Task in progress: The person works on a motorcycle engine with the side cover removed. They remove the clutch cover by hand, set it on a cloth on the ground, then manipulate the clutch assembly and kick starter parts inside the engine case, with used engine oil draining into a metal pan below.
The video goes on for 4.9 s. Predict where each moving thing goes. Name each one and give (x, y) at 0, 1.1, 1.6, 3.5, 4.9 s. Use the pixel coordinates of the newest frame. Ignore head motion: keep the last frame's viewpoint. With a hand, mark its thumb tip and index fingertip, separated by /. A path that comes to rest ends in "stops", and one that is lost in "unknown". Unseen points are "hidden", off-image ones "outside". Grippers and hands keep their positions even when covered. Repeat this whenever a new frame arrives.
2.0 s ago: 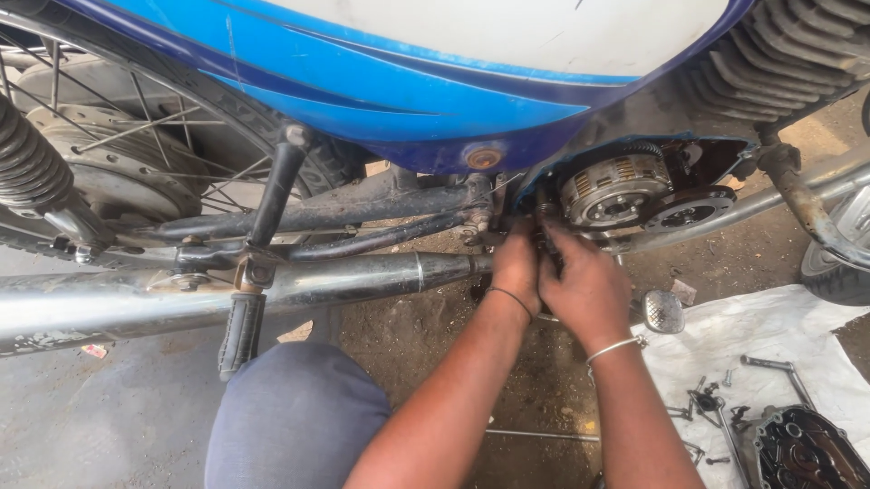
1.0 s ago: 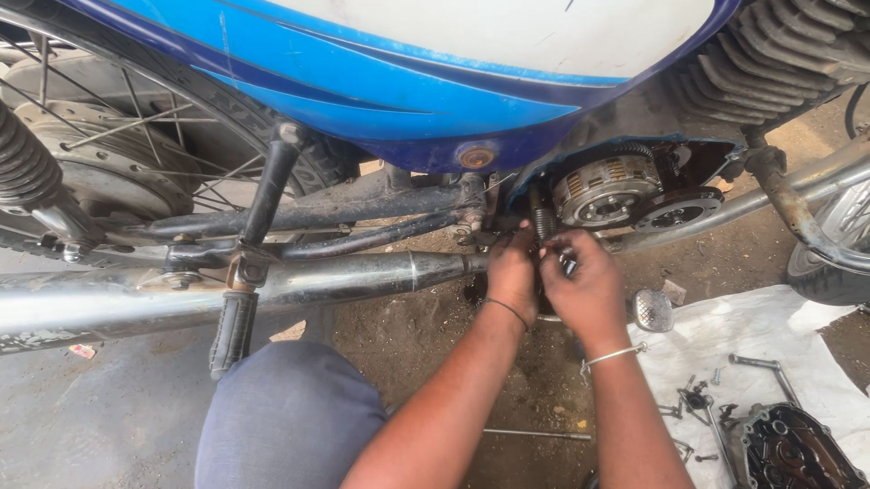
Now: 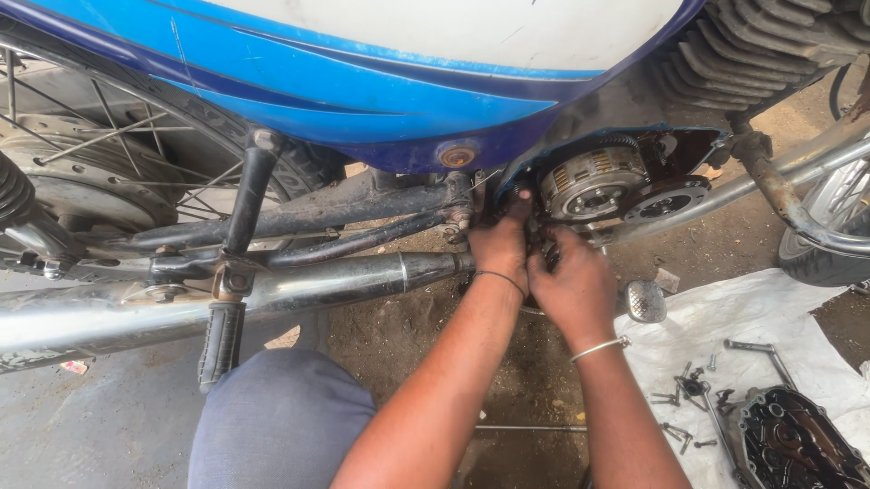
kick starter shaft: (536, 224) hidden hidden (524, 243) (528, 246)
left hand: (524, 194)/(508, 183) (537, 185)/(513, 178) (537, 181)/(506, 188) (533, 222)/(530, 225) (524, 214)/(534, 218)
right hand: (534, 253)/(545, 235) (593, 239)/(589, 225) (589, 229)/(582, 224) outside unknown

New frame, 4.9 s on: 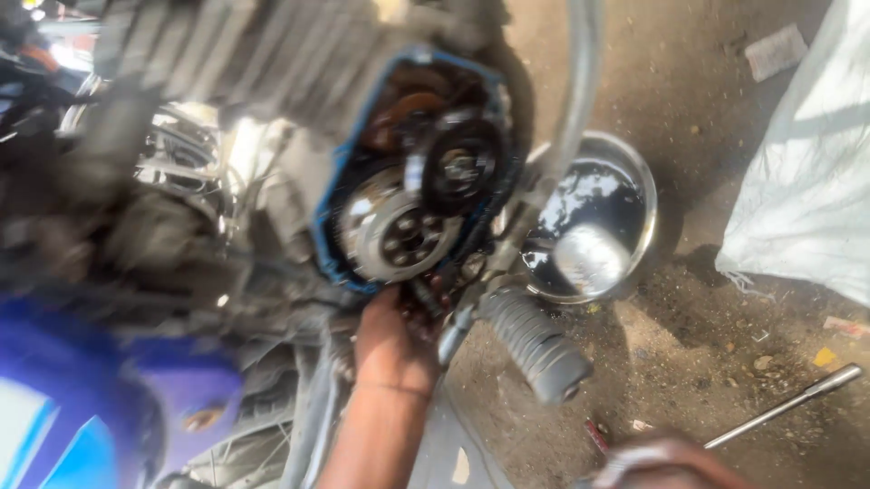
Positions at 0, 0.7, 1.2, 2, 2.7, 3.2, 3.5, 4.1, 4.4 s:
kick starter shaft: (426, 296) (430, 269) (391, 261) (404, 257) (407, 260) (403, 259) stops
left hand: (390, 285)/(407, 272) (421, 239)/(431, 240) (411, 263)/(422, 259) (427, 247)/(426, 247) (391, 240)/(409, 237) (392, 239)/(410, 223) (388, 238)/(403, 212) (388, 235)/(406, 219) (387, 238)/(405, 221)

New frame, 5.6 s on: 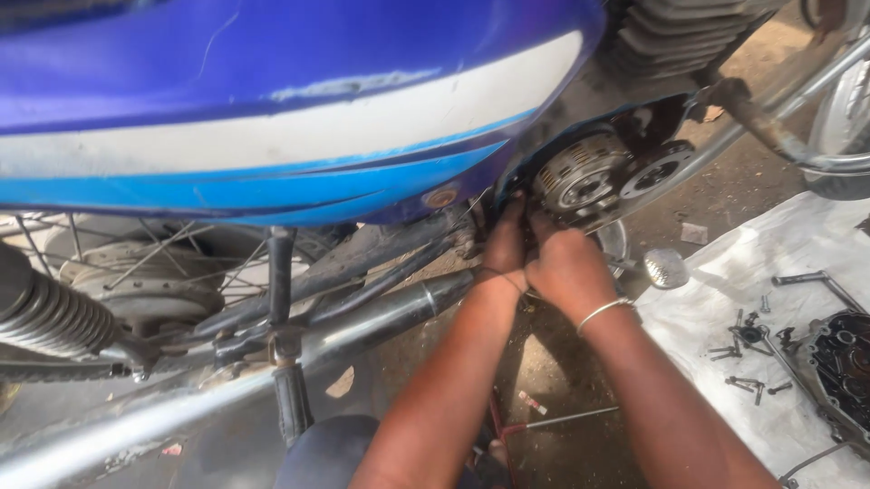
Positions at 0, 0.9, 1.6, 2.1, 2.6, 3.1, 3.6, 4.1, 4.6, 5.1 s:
left hand: (517, 195)/(537, 191) (526, 189)/(528, 200) (496, 179)/(527, 183) (528, 171)/(556, 191) (528, 213)/(550, 218) (527, 237)/(544, 239) (536, 232)/(542, 238) (522, 227)/(521, 230) (540, 232)/(529, 233) (533, 242)/(524, 245)
right hand: (540, 261)/(532, 210) (535, 256)/(531, 239) (638, 308)/(633, 302) (608, 330)/(606, 317) (582, 331)/(595, 295) (622, 268)/(613, 251) (597, 256)/(587, 243) (622, 267)/(625, 253) (620, 300)/(634, 260) (623, 287)/(622, 255)

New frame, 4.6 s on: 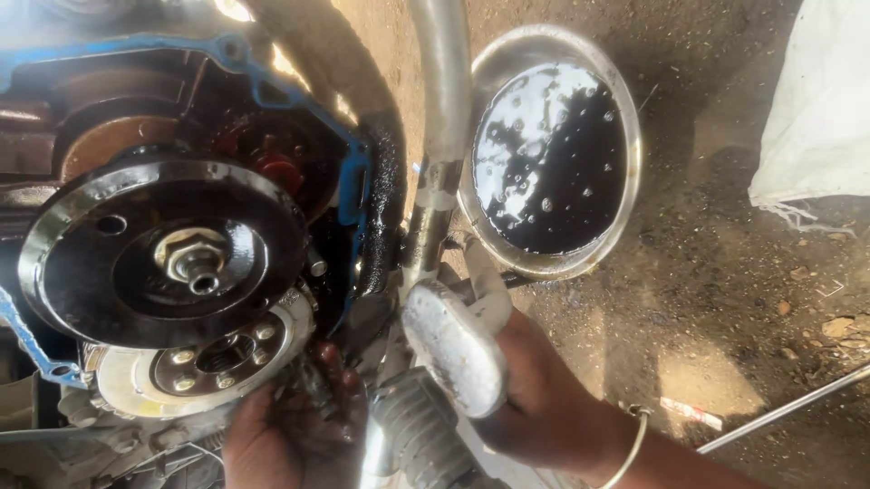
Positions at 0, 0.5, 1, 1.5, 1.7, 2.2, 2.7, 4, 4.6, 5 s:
kick starter shaft: (315, 387) (324, 394) (317, 394) (323, 395) (317, 389) (336, 411) (316, 409) (149, 448) (168, 444) (189, 439)
left hand: (269, 359)/(292, 343) (283, 369)/(306, 357) (275, 368)/(302, 354) (277, 356)/(312, 343) (276, 355)/(312, 343) (298, 383)/(320, 360) (266, 379)/(281, 361) (113, 414)/(179, 372) (155, 396)/(176, 362) (179, 392)/(190, 361)
right hand: (442, 401)/(420, 306) (427, 377)/(409, 299) (437, 390)/(424, 320) (445, 405)/(423, 322) (450, 408)/(425, 324) (444, 423)/(427, 345) (450, 445)/(432, 400) outside/(146, 459) outside/(144, 459) outside/(155, 439)

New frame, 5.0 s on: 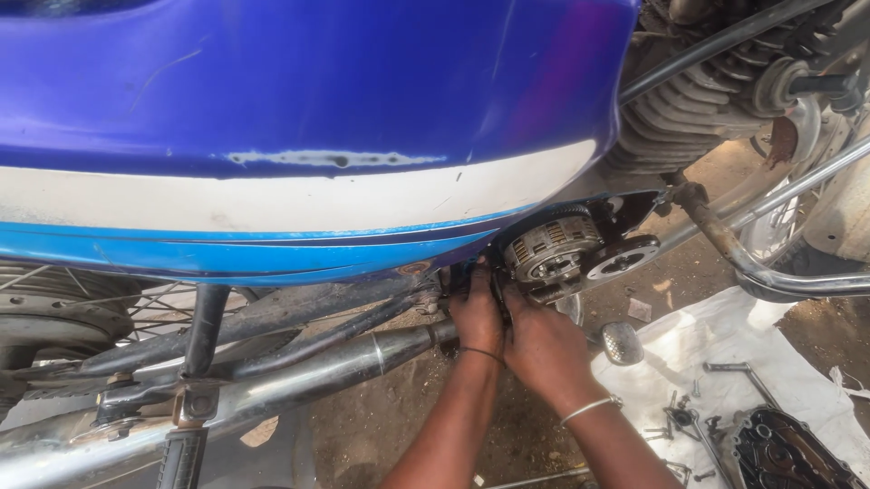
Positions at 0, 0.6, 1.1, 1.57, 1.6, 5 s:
left hand: (480, 263)/(479, 252) (474, 266)/(481, 261) (476, 269)/(479, 257) (478, 260)/(484, 251) (478, 260)/(483, 251) (493, 248)/(487, 243)
right hand: (508, 329)/(508, 283) (520, 324)/(501, 275) (501, 310)/(493, 258) stops

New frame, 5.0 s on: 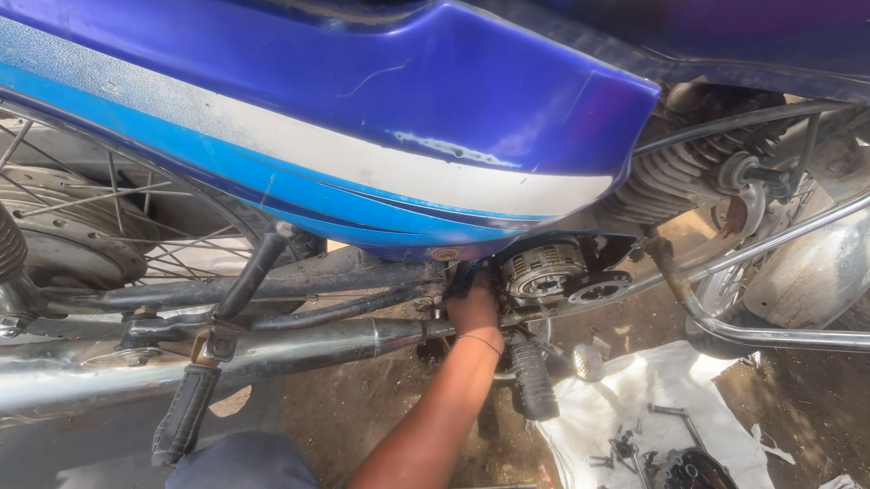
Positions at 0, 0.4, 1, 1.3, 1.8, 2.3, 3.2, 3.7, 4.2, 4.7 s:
dark coiled kick starter spring: hidden hidden hidden hidden hidden hidden (511, 335) (507, 331) (503, 327) (536, 381)
left hand: (486, 265)/(480, 261) (479, 270)/(477, 267) (485, 287)/(489, 281) (482, 284)/(488, 281) (485, 283)/(489, 275) (488, 285)/(494, 281) (481, 286)/(490, 282) (479, 284)/(502, 285) (481, 286)/(494, 277) (482, 282)/(484, 276)

